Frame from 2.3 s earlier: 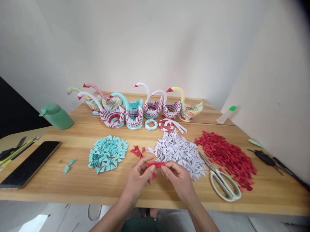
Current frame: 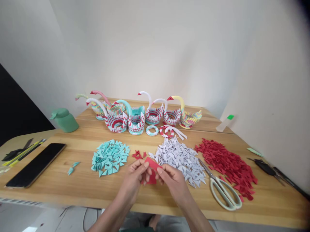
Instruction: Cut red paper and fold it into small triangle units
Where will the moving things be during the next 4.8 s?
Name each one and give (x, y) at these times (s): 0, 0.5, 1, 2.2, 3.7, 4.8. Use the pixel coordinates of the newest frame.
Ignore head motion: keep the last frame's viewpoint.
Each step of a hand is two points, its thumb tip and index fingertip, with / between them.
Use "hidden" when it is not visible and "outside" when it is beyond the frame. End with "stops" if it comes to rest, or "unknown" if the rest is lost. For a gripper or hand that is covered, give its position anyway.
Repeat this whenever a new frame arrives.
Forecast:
small red paper piece: (153, 164) (155, 156) (155, 152) (155, 156) (158, 155) (155, 152)
left hand: (149, 161)/(147, 169) (156, 153)/(151, 162) (157, 152)/(153, 159) (153, 157)/(155, 161) (158, 153)/(158, 155) (154, 151)/(152, 158)
right hand: (159, 168)/(159, 178) (169, 160)/(166, 160) (161, 155)/(157, 157) (158, 155)/(156, 156) (162, 151)/(159, 154) (161, 154)/(155, 154)

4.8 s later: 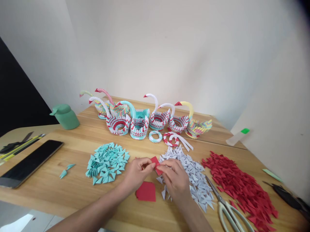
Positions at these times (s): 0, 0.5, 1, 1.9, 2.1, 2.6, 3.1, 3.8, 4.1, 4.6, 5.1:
left hand: (156, 163)/(153, 172) (157, 167)/(156, 175) (161, 169)/(158, 174) (160, 168)/(157, 172) (160, 167)/(156, 173) (156, 165)/(153, 171) (157, 162)/(154, 171) (158, 166)/(157, 171) stops
right hand: (164, 168)/(156, 168) (163, 165)/(163, 169) (163, 165)/(164, 168) (162, 165)/(161, 166) (162, 165)/(161, 166) (163, 167)/(159, 167) (163, 170)/(155, 168) (161, 165)/(159, 168) (162, 165)/(159, 169) (160, 167)/(158, 169) (162, 166)/(161, 169)

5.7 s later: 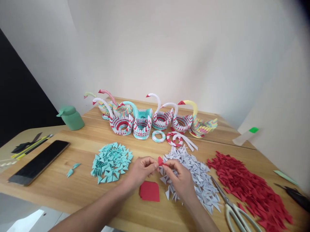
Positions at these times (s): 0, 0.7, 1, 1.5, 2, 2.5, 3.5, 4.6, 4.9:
small red paper piece: (160, 162) (160, 163) (161, 164) (160, 163) (163, 169) (164, 171) (163, 171) (164, 168) (165, 168)
left hand: (160, 164)/(158, 169) (159, 166)/(159, 171) (159, 167)/(159, 172) (162, 168)/(160, 172) (164, 171)/(160, 174) (165, 169)/(161, 172) (163, 167)/(160, 171) (161, 170)/(160, 175) (161, 169)/(160, 174)
right hand: (165, 165)/(164, 168) (166, 166)/(164, 169) (165, 165)/(165, 169) (166, 165)/(166, 159) (165, 165)/(167, 170) (167, 165)/(169, 171) (166, 165)/(168, 171) (163, 166)/(165, 171) (172, 160)/(167, 167)

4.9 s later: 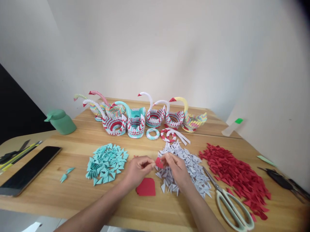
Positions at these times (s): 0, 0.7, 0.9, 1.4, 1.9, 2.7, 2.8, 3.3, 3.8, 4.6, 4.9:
small red paper piece: (159, 162) (155, 160) (155, 160) (154, 163) (153, 164) (156, 165) (156, 166) (157, 165) (154, 160) stops
left hand: (155, 164)/(155, 169) (154, 160)/(153, 164) (155, 160)/(153, 165) (154, 159)/(153, 164) (155, 160)/(151, 164) (158, 168)/(157, 170) (158, 167)/(157, 171) (156, 163)/(155, 167) (154, 158)/(152, 162) (156, 161)/(156, 162) (151, 155)/(154, 161)
right hand: (165, 155)/(161, 162) (161, 158)/(157, 154) (159, 159)/(158, 162) (157, 161)/(156, 167) (156, 162)/(156, 169) (158, 161)/(158, 166) stops

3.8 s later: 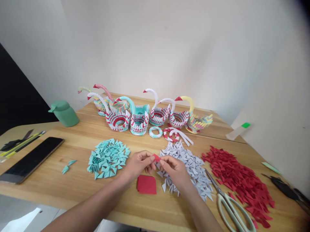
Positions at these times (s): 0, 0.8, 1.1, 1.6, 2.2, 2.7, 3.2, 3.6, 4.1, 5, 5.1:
small red paper piece: (156, 159) (155, 159) (155, 159) (158, 160) (155, 159) (157, 157) (159, 157) (158, 157) (158, 157) (159, 164) (159, 164)
left hand: (157, 157)/(155, 161) (159, 160)/(158, 161) (154, 153)/(157, 160) (157, 157)/(156, 162) (156, 155)/(153, 163) (156, 160)/(155, 165) (157, 162)/(156, 167) (159, 161)/(156, 166) (159, 159)/(154, 162) (160, 161)/(158, 167) (160, 161)/(158, 167)
right hand: (161, 161)/(159, 165) (160, 160)/(159, 164) (161, 160)/(160, 165) (160, 161)/(162, 168) (160, 166)/(155, 166) (162, 163)/(158, 164) (162, 160)/(163, 164) (162, 159)/(163, 163) (160, 161)/(159, 154) (161, 158)/(162, 159) (160, 159)/(160, 157)

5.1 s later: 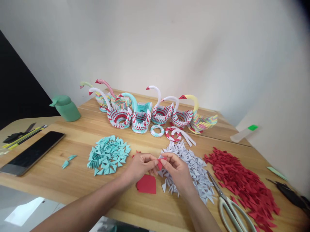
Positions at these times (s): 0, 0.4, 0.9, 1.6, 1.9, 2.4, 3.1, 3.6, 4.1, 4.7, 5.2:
small red paper piece: (160, 164) (160, 164) (161, 165) (159, 162) (160, 161) (161, 162) (163, 167) (159, 157) stops
right hand: (162, 159)/(161, 156) (161, 159)/(159, 157) (162, 160)/(162, 162) (163, 159)/(162, 162) (162, 159)/(163, 164) (163, 160)/(162, 164) (164, 160)/(165, 167) (162, 161)/(162, 164) (163, 159)/(164, 164) (164, 159)/(164, 163) (167, 156)/(163, 154)

